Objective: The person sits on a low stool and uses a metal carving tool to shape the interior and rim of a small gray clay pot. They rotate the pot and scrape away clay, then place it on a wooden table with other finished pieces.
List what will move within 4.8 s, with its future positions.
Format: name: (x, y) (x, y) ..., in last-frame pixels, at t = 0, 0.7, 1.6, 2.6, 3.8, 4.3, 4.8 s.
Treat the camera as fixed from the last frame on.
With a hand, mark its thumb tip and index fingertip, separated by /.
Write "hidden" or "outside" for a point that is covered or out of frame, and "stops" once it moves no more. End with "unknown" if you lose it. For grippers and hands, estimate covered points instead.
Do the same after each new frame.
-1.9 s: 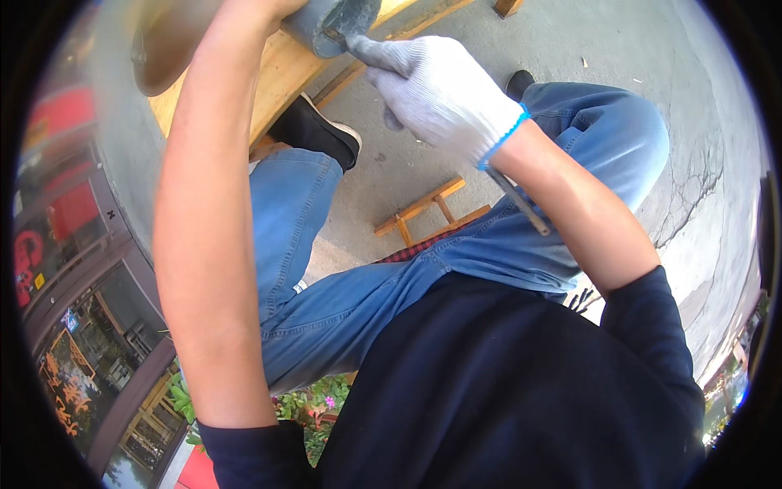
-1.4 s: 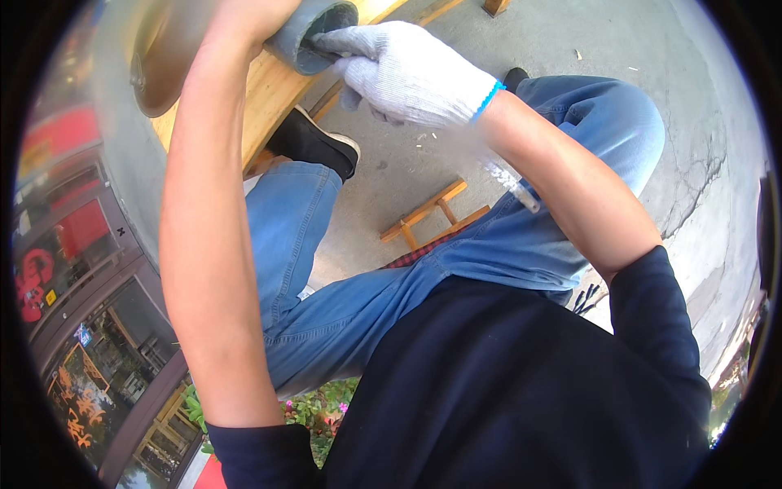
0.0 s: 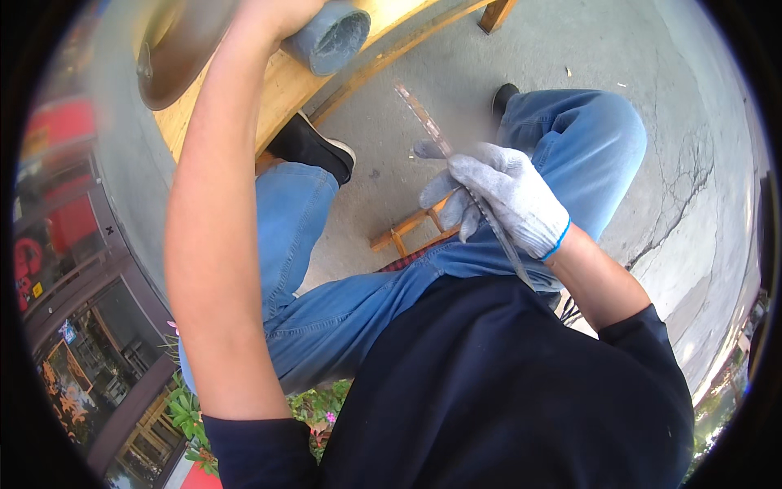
small gray clay pot: (321, 32) (328, 31) (323, 29) (328, 27) (337, 24) (334, 24) (315, 25)
long metal carving tool: (466, 183) (493, 244) (493, 158) (439, 124) (418, 97) (419, 96) (403, 97)
left hand: outside outside outside (353, 3)/outside (358, 4)/outside (351, 0)/outside outside
right hand: (457, 160)/(430, 157) (495, 256)/(478, 228) (489, 190)/(471, 161) (467, 148)/(456, 123) (403, 102)/(378, 64) (397, 88)/(373, 57) (388, 95)/(374, 68)

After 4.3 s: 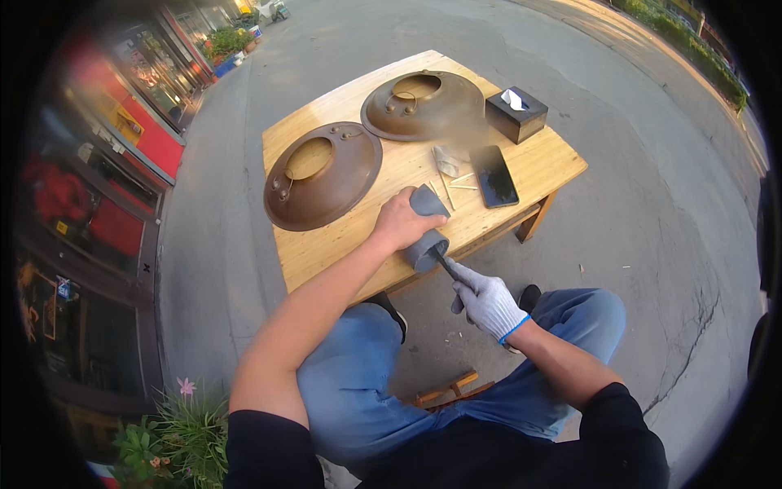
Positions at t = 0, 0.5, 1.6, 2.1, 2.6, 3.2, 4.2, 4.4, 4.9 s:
small gray clay pot: (426, 232) (416, 231) (416, 244) stops
long metal carving tool: (469, 293) (460, 292) (456, 296) (450, 299) (454, 306) (466, 317) (432, 259) stops
right hand: (458, 286)/(447, 263) (452, 290)/(446, 270) (441, 282)/(438, 300) (432, 269)/(426, 287) (437, 286)/(437, 281) (440, 287)/(434, 286) (437, 266)/(440, 261) stops

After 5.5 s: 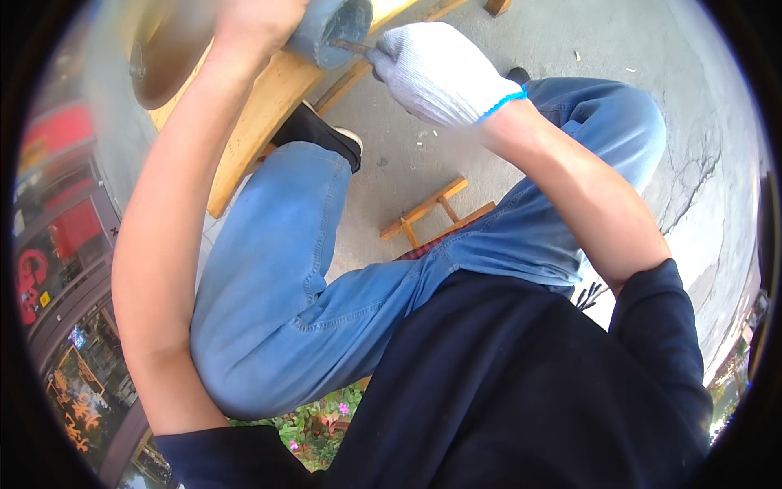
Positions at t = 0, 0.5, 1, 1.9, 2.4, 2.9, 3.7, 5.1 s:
small gray clay pot: (325, 27) (324, 26) (324, 22) (333, 26) (336, 25) (343, 18) (349, 8) (360, 1)
long metal carving tool: (359, 49) (363, 25) (368, 44) (377, 29) (373, 21) (379, 11) (385, 19) (389, 9)
right hand: (374, 58)/(380, 48) (372, 41)/(383, 32) (381, 45)/(394, 43) (387, 41)/(398, 38) (386, 33)/(400, 31) (392, 16)/(400, 15) (395, 27)/(413, 34) (393, 18)/(413, 19)

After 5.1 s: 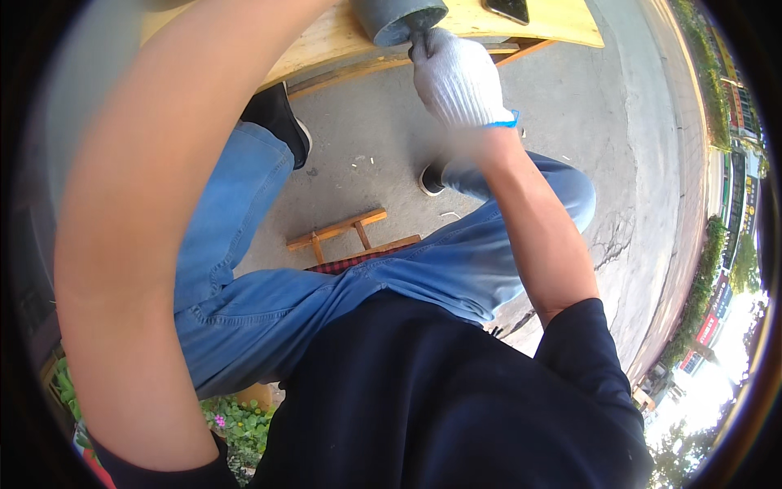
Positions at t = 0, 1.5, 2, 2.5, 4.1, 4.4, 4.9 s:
small gray clay pot: (396, 16) (380, 17) (380, 19) (377, 18) (366, 13) (373, 12) (377, 13)
long metal carving tool: (415, 34) (393, 48) (402, 37) (388, 53) (373, 47) (398, 38) (393, 38)
right hand: (416, 43)/(427, 52) (391, 64)/(392, 78) (395, 51)/(401, 58) (393, 58)/(399, 72) (378, 56)/(376, 84) (396, 54)/(398, 67) (405, 67)/(406, 67)

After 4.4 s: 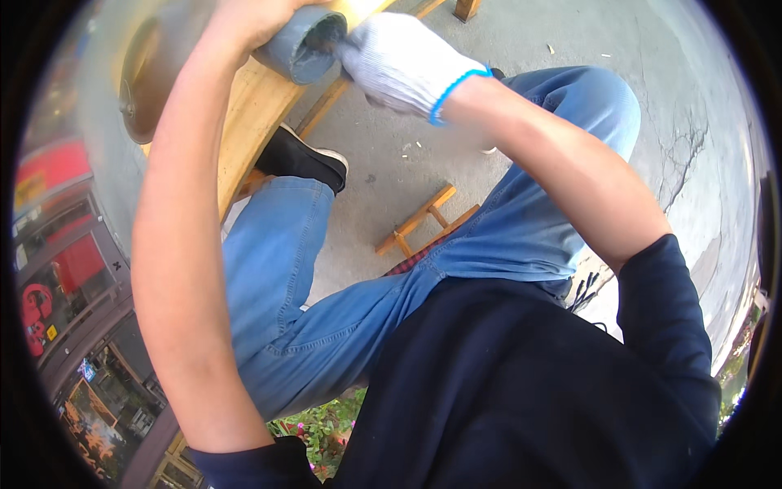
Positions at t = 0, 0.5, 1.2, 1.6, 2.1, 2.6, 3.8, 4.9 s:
small gray clay pot: (299, 39) (303, 37) (306, 38) (304, 37) (301, 35) (309, 34) (297, 42) (304, 22)
long metal carving tool: (335, 45) (336, 45) (337, 48) (344, 36) (338, 36) (345, 30) (330, 45) (333, 37)
right hand: (341, 62)/(357, 67) (364, 63)/(368, 61) (359, 54)/(364, 53) (356, 50)/(361, 49) (354, 43)/(358, 41) (362, 41)/(369, 39) (371, 45)/(383, 35) (362, 44)/(367, 37)

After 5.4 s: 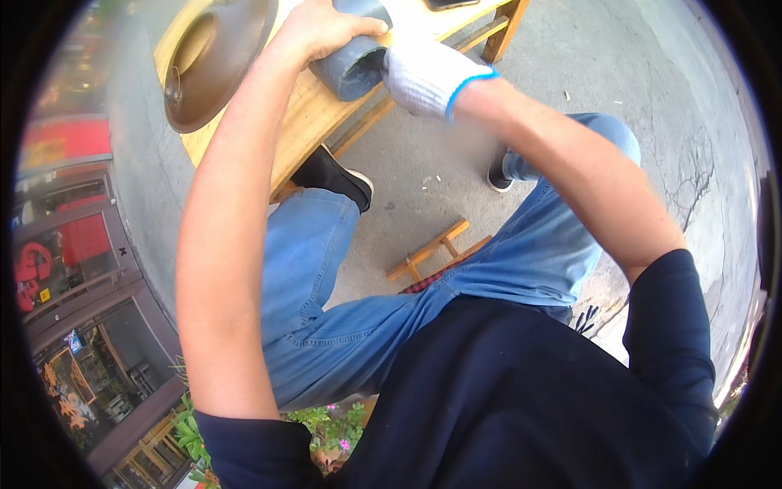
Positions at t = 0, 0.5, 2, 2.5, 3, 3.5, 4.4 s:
right hand: (394, 77)/(399, 74) (393, 75)/(402, 70) (402, 90)/(409, 89) (407, 91)/(414, 88) (381, 84)/(400, 91) (391, 84)/(393, 79) (401, 89)/(404, 84)

